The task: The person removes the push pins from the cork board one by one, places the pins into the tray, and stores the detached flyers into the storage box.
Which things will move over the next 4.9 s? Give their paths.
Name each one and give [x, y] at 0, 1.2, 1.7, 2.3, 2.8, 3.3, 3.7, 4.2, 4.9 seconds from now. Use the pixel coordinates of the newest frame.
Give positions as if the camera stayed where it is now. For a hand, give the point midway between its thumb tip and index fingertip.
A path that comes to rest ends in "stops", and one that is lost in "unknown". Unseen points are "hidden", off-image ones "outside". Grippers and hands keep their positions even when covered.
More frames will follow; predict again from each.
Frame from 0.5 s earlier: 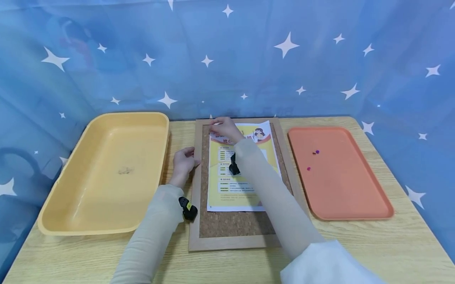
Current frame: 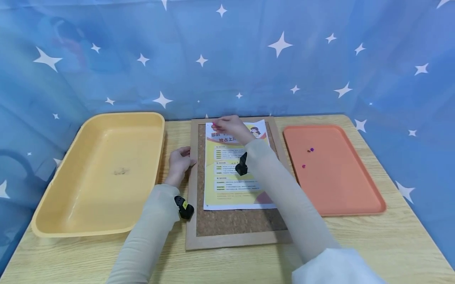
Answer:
pink push pin: [214, 126] [299, 131] [313, 146] [315, 152] stops
left hand: [198, 154] [198, 156] [198, 157] [198, 156] [197, 156] [197, 156] [199, 152] [209, 159] [212, 164]
right hand: [220, 122] [306, 129] [321, 143] [322, 151] [321, 152] [323, 152] [320, 143] [291, 149] [279, 161]

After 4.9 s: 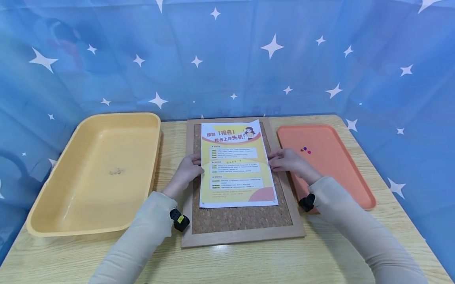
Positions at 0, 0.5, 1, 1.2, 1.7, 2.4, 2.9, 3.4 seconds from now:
yellow printed flyer: [235, 162] [235, 162] [228, 151] [219, 148] [190, 139] [176, 142] [152, 150] [137, 161]
left hand: [207, 163] [207, 163] [196, 156] [184, 153] [153, 142] [141, 143] [114, 153] [96, 163]
right hand: [273, 160] [271, 161] [270, 152] [263, 148] [239, 143] [227, 145] [202, 154] [186, 166]

